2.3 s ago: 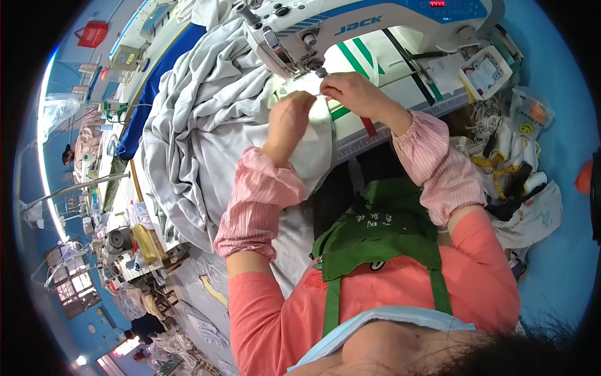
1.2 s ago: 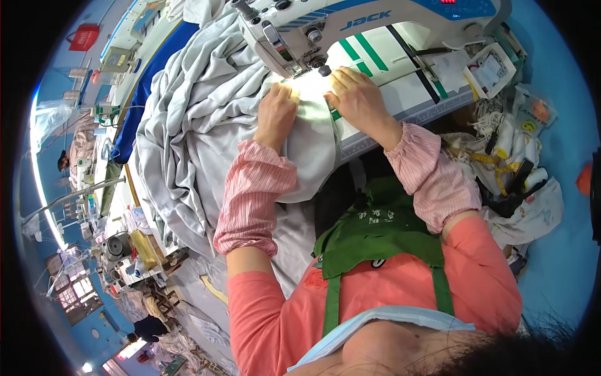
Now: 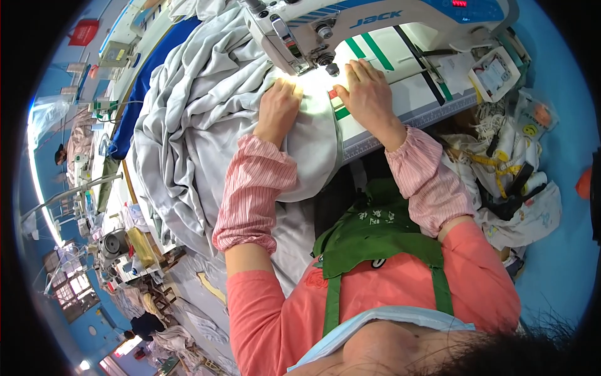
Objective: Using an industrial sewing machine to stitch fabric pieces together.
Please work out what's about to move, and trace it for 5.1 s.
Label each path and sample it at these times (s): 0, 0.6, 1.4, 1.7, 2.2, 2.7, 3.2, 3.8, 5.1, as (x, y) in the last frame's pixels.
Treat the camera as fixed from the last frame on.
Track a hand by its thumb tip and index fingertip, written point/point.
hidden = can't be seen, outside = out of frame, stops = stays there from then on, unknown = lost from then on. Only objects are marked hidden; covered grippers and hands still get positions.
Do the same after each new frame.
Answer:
large light gray and green fabric: (223, 122) (218, 121) (220, 120) (218, 120) (219, 119) (220, 117) (220, 118) (225, 115) (244, 122)
left hand: (297, 96)/(299, 90) (293, 93)/(297, 84) (297, 91)/(297, 87) (302, 81)/(297, 68) (301, 85)/(298, 72) (300, 78)/(295, 66) (297, 86)/(294, 70) (297, 90)/(294, 82) (253, 139)/(249, 135)
right hand: (336, 85)/(348, 65) (325, 65)/(331, 65) (311, 94)/(316, 91) (312, 137)/(307, 125) (312, 136)/(308, 126) (312, 135)/(308, 125) (311, 135)/(309, 126) (312, 135)/(310, 127) (358, 211)/(350, 207)

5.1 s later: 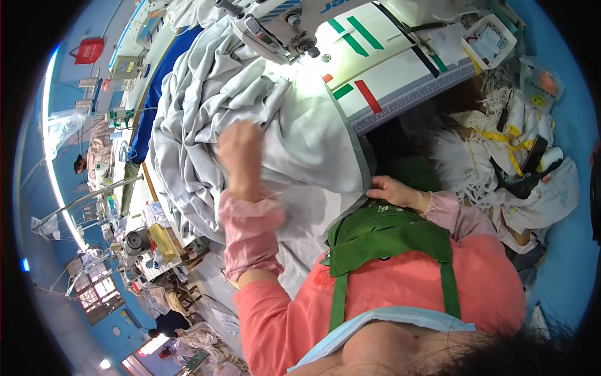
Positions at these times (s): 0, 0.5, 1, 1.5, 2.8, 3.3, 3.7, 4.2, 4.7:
large light gray and green fabric: (249, 118) (252, 128) (256, 148) (262, 162) (244, 133) (237, 120) (229, 114) (243, 120) (227, 116)
left hand: (257, 131)/(252, 128) (304, 131)/(302, 129) (327, 212)/(323, 210) (360, 209)/(365, 204) (314, 115)/(311, 103) (283, 82)/(281, 74) (276, 78)/(279, 73) (246, 100)/(249, 93) (278, 82)/(280, 71)
right hand: (366, 194)/(359, 191) (370, 195)/(358, 189) (369, 208)/(365, 206) (375, 208)/(375, 210) (378, 179)/(373, 174) (360, 141)/(354, 136) (340, 111)/(335, 108) (337, 109)/(334, 107) (324, 90)/(322, 90)

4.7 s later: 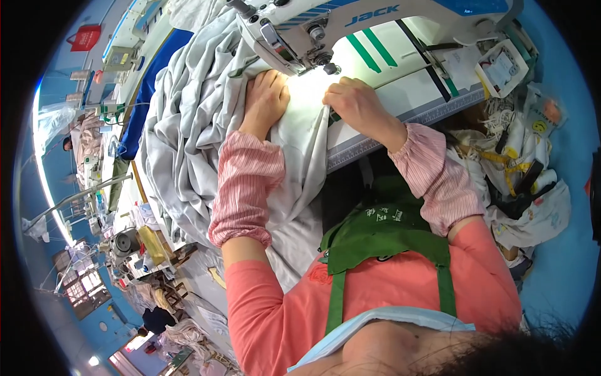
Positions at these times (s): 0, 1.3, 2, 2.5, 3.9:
large light gray and green fabric: (228, 122) (246, 200) (244, 262) (265, 324) (278, 231)
left hand: (284, 88)/(287, 77) (298, 239)/(269, 242) (248, 286)/(235, 286) outside (271, 299)/(258, 284)
right hand: (334, 103)/(331, 103) (286, 258)/(280, 247) (298, 261)/(264, 253) (323, 317)/(317, 314) (399, 271)/(402, 268)

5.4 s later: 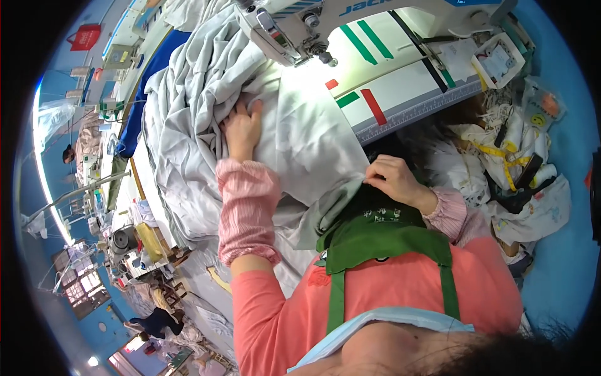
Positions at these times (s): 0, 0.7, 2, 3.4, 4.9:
large light gray and green fabric: (258, 141) (254, 120) (244, 164) (246, 242) (260, 164)
left hand: (258, 104)/(239, 94) (241, 64)/(225, 56) (302, 220)/(298, 213) outside/(212, 370) (267, 164)/(236, 154)
right hand: (367, 180)/(374, 177) (348, 129)/(351, 124) (324, 205)/(317, 192) (321, 253)/(312, 245) (388, 237)/(390, 235)

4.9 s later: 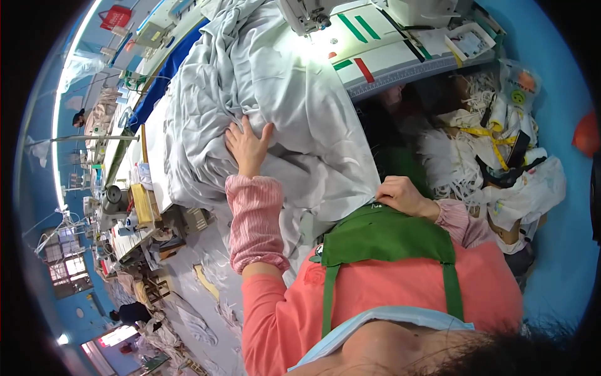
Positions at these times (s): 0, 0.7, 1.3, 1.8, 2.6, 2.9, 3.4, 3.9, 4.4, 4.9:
large light gray and green fabric: (263, 118) (268, 96) (265, 89) (255, 73) (263, 116) (246, 131) (294, 157) (219, 141) (243, 124) (241, 124)
left hand: (268, 127)/(242, 116) (252, 95)/(233, 83) (229, 64)/(225, 59) (304, 82)/(297, 62) (282, 53)/(278, 44) (279, 140)/(276, 132) (275, 262)/(276, 264) (291, 161)/(289, 145) (264, 166)/(258, 154) (223, 172)/(222, 169)
right hand: (380, 200)/(381, 197) (368, 158)/(370, 153) (353, 118)/(352, 110) (335, 82)/(337, 77) (340, 66)/(334, 60) (370, 140)/(366, 135) (343, 171)/(336, 167) (279, 145)/(269, 142) (315, 115)/(312, 112) (322, 101)/(315, 94)

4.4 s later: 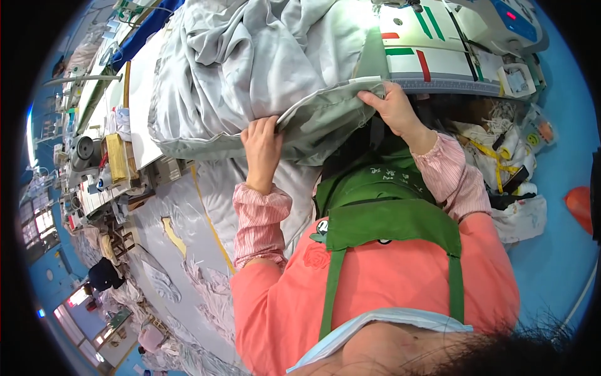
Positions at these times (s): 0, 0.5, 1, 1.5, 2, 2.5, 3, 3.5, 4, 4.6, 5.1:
large light gray and green fabric: (268, 80) (267, 80) (262, 79) (261, 82) (275, 70) (287, 59) (279, 59) (285, 34) (288, 20) (244, 86) (197, 178)
left hand: (279, 133)/(275, 118) (228, 133)/(227, 128) (231, 136)/(225, 134) (214, 144)/(213, 138) (153, 150)/(155, 146) (153, 145)/(154, 144) (150, 104)/(152, 104) (231, 51)/(230, 46) (355, 51)/(346, 49) unknown
right hand: (360, 94)/(356, 88) (373, 82)/(367, 71) (384, 83)/(385, 82) (400, 80)/(405, 78) (415, 100)/(422, 96) (411, 100)/(426, 102) (394, 61)/(401, 51) (364, 36)/(358, 27) (366, 34)/(356, 22) (444, 113)/(441, 92) (253, 151)/(232, 128)

